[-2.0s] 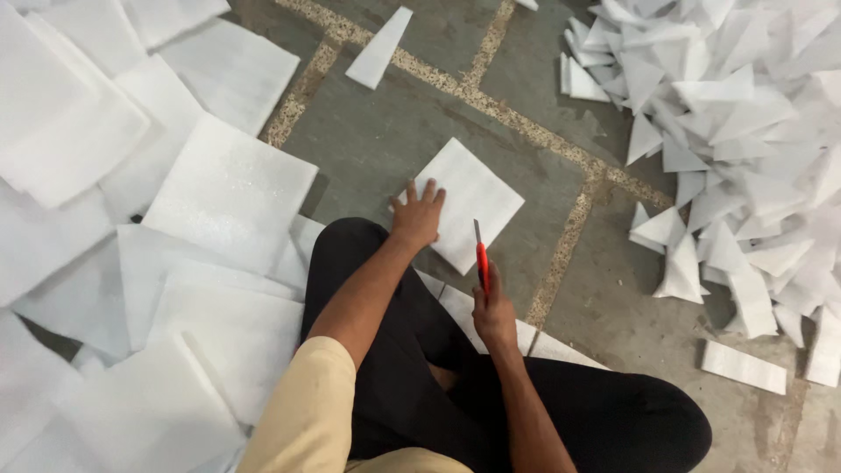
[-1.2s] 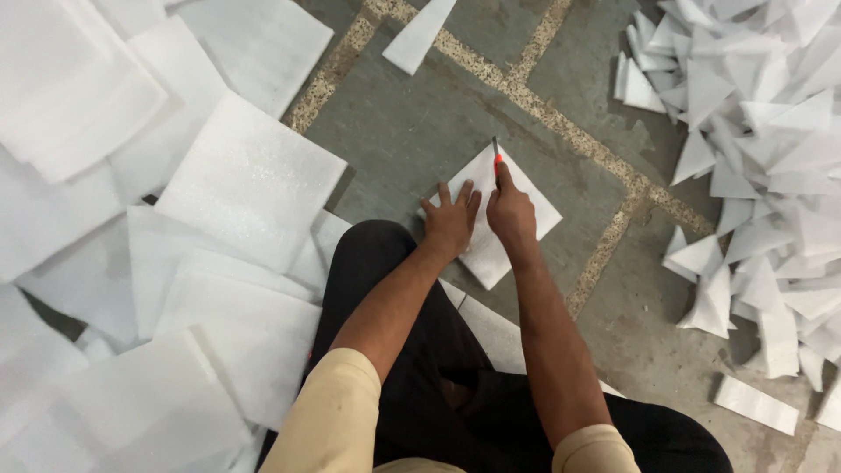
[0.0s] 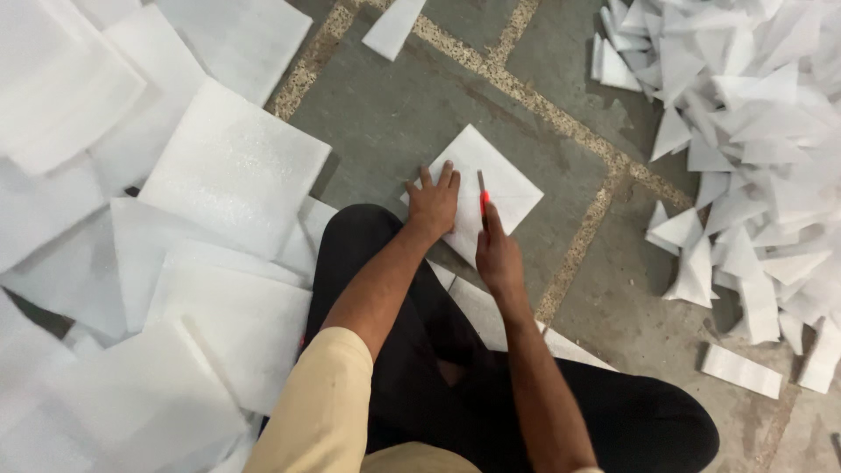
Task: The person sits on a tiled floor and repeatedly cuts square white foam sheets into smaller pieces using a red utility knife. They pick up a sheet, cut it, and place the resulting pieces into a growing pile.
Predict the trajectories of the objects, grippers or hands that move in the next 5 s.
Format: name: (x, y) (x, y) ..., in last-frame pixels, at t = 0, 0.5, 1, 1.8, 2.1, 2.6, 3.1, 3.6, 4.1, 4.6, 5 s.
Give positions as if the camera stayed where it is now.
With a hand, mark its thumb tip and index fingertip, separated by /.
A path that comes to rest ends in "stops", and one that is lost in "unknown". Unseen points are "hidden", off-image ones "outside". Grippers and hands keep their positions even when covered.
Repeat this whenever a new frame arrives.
red utility knife: (484, 200) (474, 149) (483, 310) (484, 171) (482, 244) (482, 267) (483, 172) (479, 213) (517, 260) (543, 244) (513, 240)
square white foam sheet: (472, 196) (470, 200) (475, 201) (478, 197) (477, 198) (478, 193) (473, 195) (473, 194) (486, 217) (485, 235) (493, 225)
left hand: (451, 229)/(455, 170) (452, 230)/(455, 172) (455, 234)/(459, 173) (460, 231)/(459, 175) (460, 230)/(459, 176) (458, 218)/(452, 196) (455, 221)/(461, 176) (453, 218)/(461, 176) (452, 232)/(469, 201) (467, 218)/(450, 187) (503, 236)/(494, 202)
right hand: (483, 234)/(491, 202) (476, 175)/(479, 148) (489, 341)/(489, 308) (482, 198)/(490, 169) (483, 275)/(486, 244) (482, 302)/(492, 271) (479, 202)/(488, 172) (478, 239)/(483, 210) (511, 283)/(520, 275) (521, 257)/(519, 261) (497, 249)/(493, 241)

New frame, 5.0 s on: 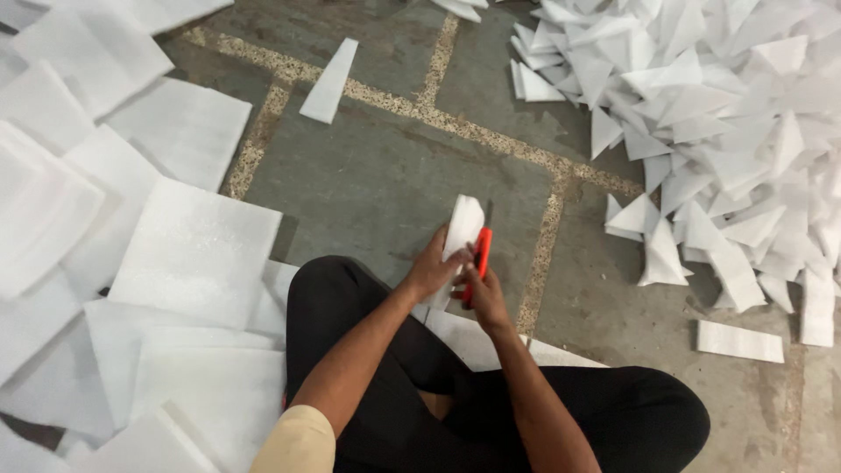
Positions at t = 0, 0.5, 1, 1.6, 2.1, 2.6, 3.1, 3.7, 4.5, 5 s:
red utility knife: (482, 252) (496, 260) (474, 290) (539, 257) (582, 272) (592, 282) (540, 268) (595, 279) (616, 286) (586, 286)
square white foam sheet: (459, 243) (463, 259) (459, 286) (434, 257) (488, 319) hidden hidden hidden hidden hidden
square white foam sheet: (195, 252) (195, 252) (195, 252) (195, 252) (195, 252) (195, 252) (223, 236) (511, 312) (533, 326) (437, 235)
left hand: (467, 251)/(454, 221) (453, 260)/(453, 230) (464, 275)/(461, 264) (444, 254)/(418, 213) (529, 310)/(546, 280) (524, 194)/(522, 143) (278, 264)/(244, 240) (471, 293)/(490, 292) (512, 277)/(516, 277) (404, 240)/(358, 227)
right hand: (469, 265)/(465, 258) (470, 273)/(469, 266) (459, 305)/(473, 280) (511, 276)/(534, 274) (583, 279)/(572, 271) (592, 282)/(572, 268) (522, 290)/(530, 271) (564, 288)/(575, 277) (575, 288)/(568, 284) (557, 286)/(558, 288)

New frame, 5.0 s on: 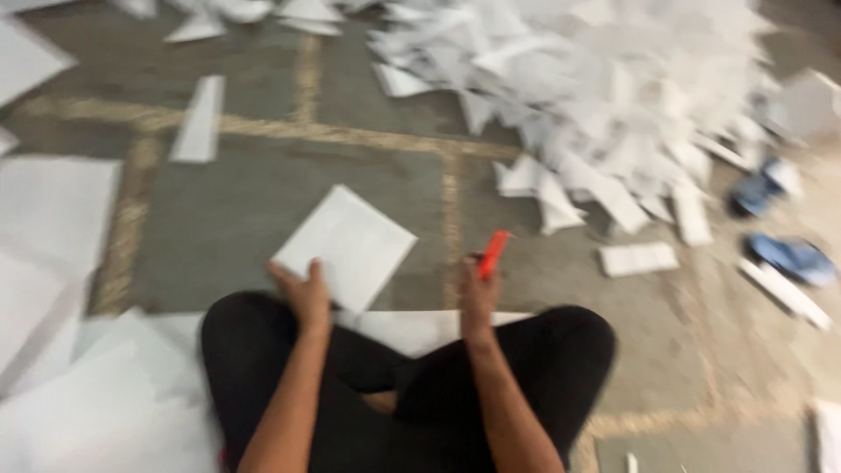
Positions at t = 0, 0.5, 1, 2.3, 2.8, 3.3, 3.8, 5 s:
red utility knife: (493, 255) (440, 260) (428, 263) (423, 270) (418, 268) (391, 271) (390, 277) (397, 275)
square white foam sheet: (344, 247) (320, 250) (313, 252) (314, 258) (312, 255) (314, 246) (318, 246) (357, 245)
left hand: (317, 261)/(268, 261) (298, 262)/(260, 229) (305, 272)/(272, 236) (308, 279)/(279, 245) (307, 282)/(290, 236) (314, 276)/(290, 239) (314, 275)/(294, 240) (347, 284)/(327, 236)
right hand: (467, 263)/(470, 264) (428, 275)/(434, 269) (418, 279)/(423, 279) (415, 285)/(420, 287) (414, 289)/(418, 282) (395, 299)/(396, 273) (393, 305)/(395, 281) (399, 303)/(406, 274)

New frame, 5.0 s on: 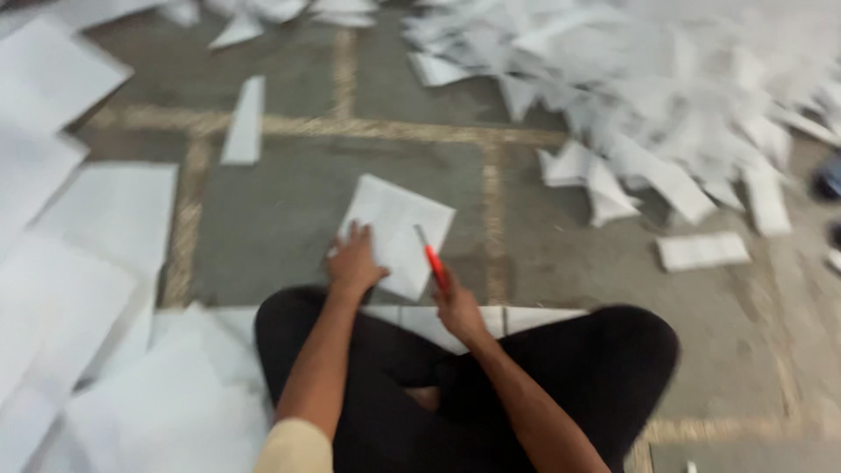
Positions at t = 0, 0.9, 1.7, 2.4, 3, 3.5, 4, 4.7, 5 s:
red utility knife: (435, 265) (371, 190) (439, 317) (389, 199) (413, 258) (415, 273) (384, 208) (430, 311) (409, 255)
square white foam sheet: (394, 235) (393, 233) (405, 221) (397, 232) (397, 230) (396, 229) (396, 230) (406, 229) (396, 225)
left hand: (385, 275)/(365, 225) (392, 273)/(367, 215) (398, 253)/(376, 226) (397, 265)/(370, 219) (396, 263)/(370, 218) (396, 262)/(369, 233) (392, 262)/(370, 221) (390, 247)/(390, 246) (397, 258)/(375, 215)
right hand: (436, 295)/(444, 265) (381, 217)/(372, 188) (453, 346)/(444, 309) (400, 226)/(394, 198) (422, 279)/(416, 254) (427, 302)/(423, 270) (394, 231)/(389, 204) (442, 341)/(438, 306) (416, 282)/(416, 250)

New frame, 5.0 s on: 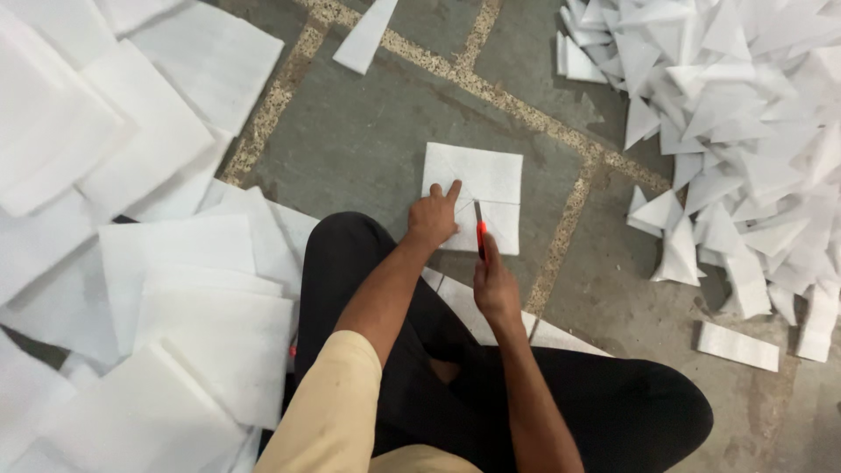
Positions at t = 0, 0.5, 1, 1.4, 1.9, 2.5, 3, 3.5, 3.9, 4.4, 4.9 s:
red utility knife: (481, 233) (475, 173) (475, 295) (497, 278) (493, 279) (538, 238) (496, 239) (502, 245) (474, 242) (497, 231) (513, 283)
square white foam sheet: (472, 198) (471, 199) (472, 199) (482, 226) (482, 223) (478, 233) (470, 235) (464, 248) (451, 250) (442, 240) (468, 320)
left hand: (458, 230)/(455, 181) (451, 224)/(455, 179) (459, 230)/(455, 181) (450, 241)/(457, 217) (450, 227)/(445, 195) (445, 217)/(421, 184) (476, 234)/(465, 209) (455, 218)/(458, 197) (452, 262)/(463, 242) (456, 256)/(442, 217) (499, 325)/(491, 282)
right hand: (478, 261)/(489, 231) (472, 200)/(479, 171) (479, 327)/(486, 296) (499, 298)/(503, 285) (488, 295)/(492, 289) (518, 250)/(518, 254) (484, 251)/(480, 238) (470, 262)/(477, 264) (446, 258)/(467, 226) (451, 247)/(478, 219) (506, 292)/(515, 276)

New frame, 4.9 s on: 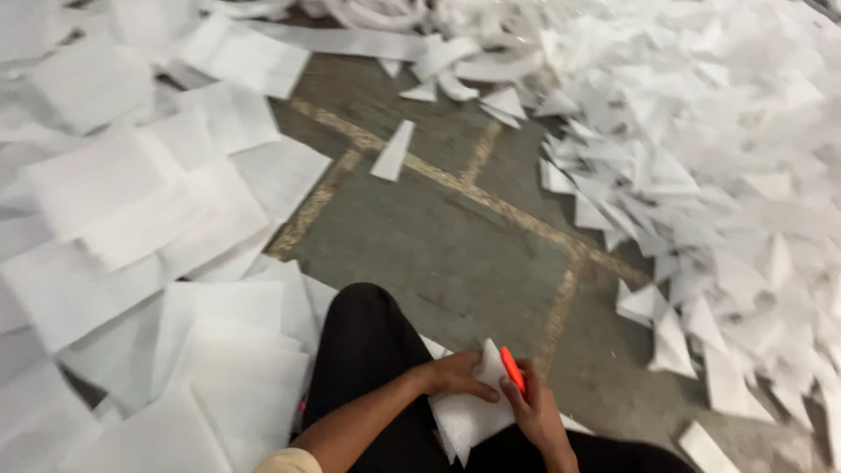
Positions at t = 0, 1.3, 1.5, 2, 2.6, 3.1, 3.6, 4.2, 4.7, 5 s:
red utility knife: (513, 371) (548, 352) (546, 353) (587, 364) (640, 378) (510, 348) (460, 281) (451, 243) (468, 377) (476, 365)
square white foam sheet: (243, 388) (253, 400) (238, 366) (538, 333) (501, 309) (441, 281) (450, 286) (451, 284) (452, 283) (457, 273)
left hand: (499, 404)/(493, 371) (238, 383)/(189, 359) (211, 294)/(198, 280) (499, 307)/(503, 288) (448, 278)/(449, 279) (431, 283)/(437, 244) (435, 314)/(434, 265) (435, 313)/(435, 265) (438, 316)/(436, 265) (444, 309)/(434, 279)
right hand: (506, 379)/(515, 365) (515, 350)/(534, 326) (514, 351)/(527, 334) (562, 338)/(562, 335) (610, 365)/(615, 361) (506, 369)/(514, 349) (459, 309)/(467, 279) (452, 262)/(455, 241) (475, 411)/(475, 377) (480, 397)/(485, 364)

